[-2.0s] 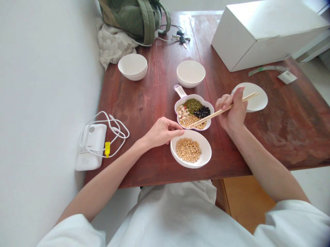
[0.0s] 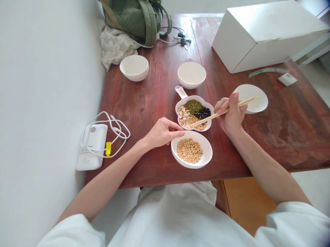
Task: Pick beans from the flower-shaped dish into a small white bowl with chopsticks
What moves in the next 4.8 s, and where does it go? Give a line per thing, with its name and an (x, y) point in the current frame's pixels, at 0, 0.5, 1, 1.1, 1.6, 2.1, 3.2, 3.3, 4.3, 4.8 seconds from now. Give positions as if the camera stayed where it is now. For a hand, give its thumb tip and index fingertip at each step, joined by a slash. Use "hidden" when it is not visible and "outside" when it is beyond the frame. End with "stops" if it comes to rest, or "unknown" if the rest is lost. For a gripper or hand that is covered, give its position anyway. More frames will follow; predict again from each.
pair of wooden chopsticks: (223, 112) (230, 109) (300, 162) (242, 167) (239, 158) (273, 137) (238, 110) stops
right hand: (238, 92)/(222, 115) (246, 89)/(229, 111) (235, 165)/(234, 151) (214, 171)/(215, 153) (219, 153)/(217, 153) (326, 139)/(246, 130) (247, 95)/(230, 111) (246, 96)/(231, 111) (246, 95)/(231, 111) (243, 95)/(229, 112)

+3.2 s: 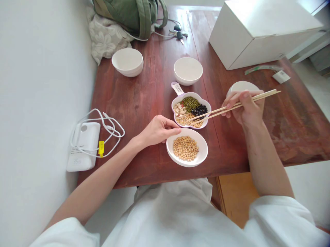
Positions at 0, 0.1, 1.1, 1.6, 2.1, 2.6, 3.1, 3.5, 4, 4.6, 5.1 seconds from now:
pair of wooden chopsticks: (234, 106) (234, 106) (237, 105) (235, 106) (227, 109) (221, 110) (223, 110) (224, 108) (217, 111) (223, 109) (221, 110)
right hand: (243, 92)/(226, 108) (242, 92)/(227, 108) (242, 91)/(227, 108) (239, 91)/(224, 109) (232, 98)/(218, 111) (223, 101)/(213, 113) (231, 97)/(218, 111) (234, 95)/(219, 110) (220, 104)/(210, 114) (239, 94)/(221, 112) (233, 96)/(218, 112)

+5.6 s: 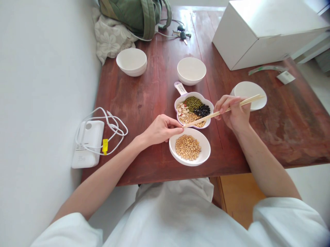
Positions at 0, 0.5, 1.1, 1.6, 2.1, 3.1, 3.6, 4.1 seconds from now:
pair of wooden chopsticks: (223, 111) (223, 111) (226, 111) (227, 111) (227, 110) (236, 108) (228, 139) (225, 142)
white bowl of soybeans: (190, 146) (190, 146) (190, 147) (189, 146) (188, 146) (186, 153) (186, 157) (187, 158)
left hand: (185, 132)/(185, 133) (185, 132)/(185, 133) (186, 132)/(184, 134) (185, 132)/(185, 132) (184, 131)/(184, 131) (185, 138)/(184, 136) (186, 142)/(183, 140) (185, 141)/(184, 140)
right hand: (235, 98)/(221, 114) (237, 98)/(221, 114) (239, 96)/(223, 113) (244, 93)/(225, 112) (246, 93)/(226, 112) (261, 81)/(235, 110) (209, 138)/(212, 133) (202, 131)/(208, 132)

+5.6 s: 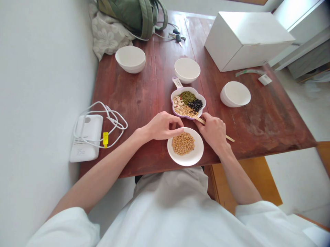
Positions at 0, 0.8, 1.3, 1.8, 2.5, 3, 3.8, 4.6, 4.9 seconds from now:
pair of wooden chopsticks: (214, 129) (227, 133) (214, 121) (215, 127) (228, 117) (257, 86) (226, 98) (230, 99) (226, 100)
white bowl of soybeans: (185, 146) (186, 144) (186, 143) (186, 141) stops
left hand: (183, 131)/(182, 132) (183, 129)/(181, 131) (182, 128)/(180, 131) (182, 127)/(180, 131) (182, 126)/(179, 130) stops
right hand: (196, 120)/(200, 121) (200, 129)/(199, 131) (195, 120)/(195, 119) (196, 124)/(198, 127) (203, 114)/(199, 117) (272, 63)/(246, 84) (244, 74)/(227, 99) (234, 88)/(221, 102) (228, 89)/(216, 103)

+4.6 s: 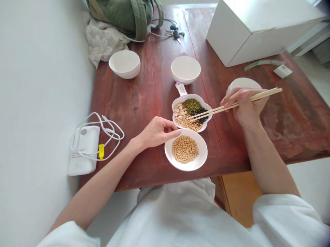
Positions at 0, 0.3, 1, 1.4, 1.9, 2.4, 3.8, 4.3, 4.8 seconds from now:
pair of wooden chopsticks: (236, 105) (231, 106) (226, 109) (224, 109) (225, 110) (226, 109) (229, 107) (232, 107) (240, 108)
right hand: (241, 92)/(224, 108) (233, 93)/(219, 109) (231, 92)/(217, 109) (234, 89)/(216, 111) (236, 89)/(218, 111) (236, 89)/(219, 109) (246, 85)/(223, 108) (251, 86)/(224, 109) (275, 78)/(237, 109)

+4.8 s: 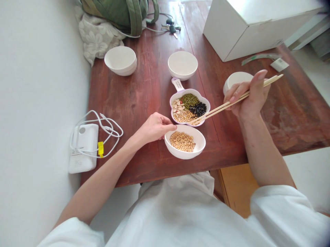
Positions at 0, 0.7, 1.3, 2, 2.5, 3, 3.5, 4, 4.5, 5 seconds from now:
pair of wooden chopsticks: (236, 101) (233, 102) (244, 97) (233, 103) (241, 97) (228, 102) (238, 99) (235, 101) (236, 99) (236, 98)
right hand: (269, 69)/(234, 102) (245, 82)/(227, 104) (274, 71)/(242, 100) (248, 81)/(226, 106) (270, 70)/(238, 105) (242, 82)/(222, 104) (270, 66)/(237, 101) (248, 80)/(226, 106) (254, 71)/(230, 102) (253, 72)/(229, 100)

